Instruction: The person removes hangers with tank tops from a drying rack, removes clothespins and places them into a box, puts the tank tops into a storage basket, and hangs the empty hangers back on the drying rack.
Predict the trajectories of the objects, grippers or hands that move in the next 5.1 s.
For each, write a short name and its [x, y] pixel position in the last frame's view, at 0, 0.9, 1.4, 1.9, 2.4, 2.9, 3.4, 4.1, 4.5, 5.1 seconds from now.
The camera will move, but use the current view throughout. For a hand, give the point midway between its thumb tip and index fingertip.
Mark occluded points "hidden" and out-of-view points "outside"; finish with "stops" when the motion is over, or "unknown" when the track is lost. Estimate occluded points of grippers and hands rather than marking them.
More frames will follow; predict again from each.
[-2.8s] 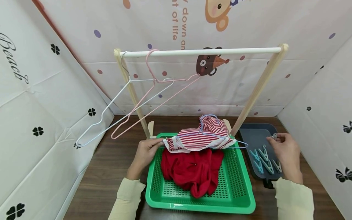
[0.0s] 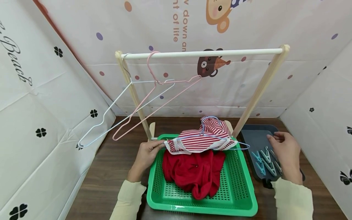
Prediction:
left hand: [166, 145] [166, 145] [167, 145] [167, 145] [168, 145] [168, 144] [161, 143] [155, 141] [154, 141] [155, 144]
right hand: [277, 137] [250, 129] [231, 137] [228, 143] [228, 143] [227, 143] [234, 140] [240, 139] stops

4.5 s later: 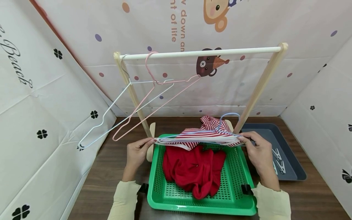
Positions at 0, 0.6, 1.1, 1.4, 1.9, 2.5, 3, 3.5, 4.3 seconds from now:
blue wire hanger: [210, 136] [209, 135] [205, 138] [201, 138] [195, 141] [194, 142] [189, 141] [180, 140] [168, 129]
left hand: [154, 142] [155, 144] [158, 145] [156, 142] [163, 145] [162, 146] [156, 146] [147, 146] [141, 145]
right hand: [242, 137] [240, 138] [234, 141] [230, 142] [223, 143] [222, 143] [231, 139] [243, 134] [242, 136]

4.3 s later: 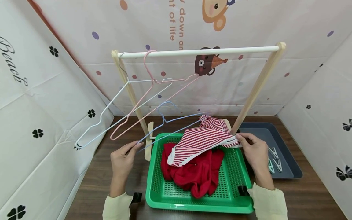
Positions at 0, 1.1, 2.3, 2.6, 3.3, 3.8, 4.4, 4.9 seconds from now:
red and white striped tank top: [202, 139] [199, 141] [197, 147] [199, 149] [199, 147] [201, 146] stops
right hand: [240, 135] [217, 131] [205, 160] [209, 137] [215, 126] [210, 142] [210, 131] [216, 128]

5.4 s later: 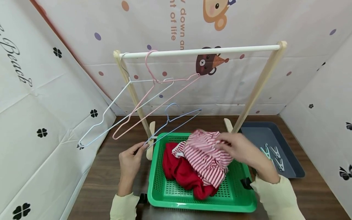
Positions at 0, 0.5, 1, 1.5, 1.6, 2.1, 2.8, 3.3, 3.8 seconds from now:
blue wire hanger: [170, 127] [170, 127] [171, 128] [173, 121] [173, 117] [170, 98] [165, 90] [170, 92] [170, 92]
left hand: [147, 145] [147, 145] [146, 145] [145, 138] [144, 136] [139, 119] [137, 109] [142, 110] [143, 111]
right hand: [217, 147] [212, 156] [202, 162] [213, 154] [218, 152] [235, 150] [237, 153] stops

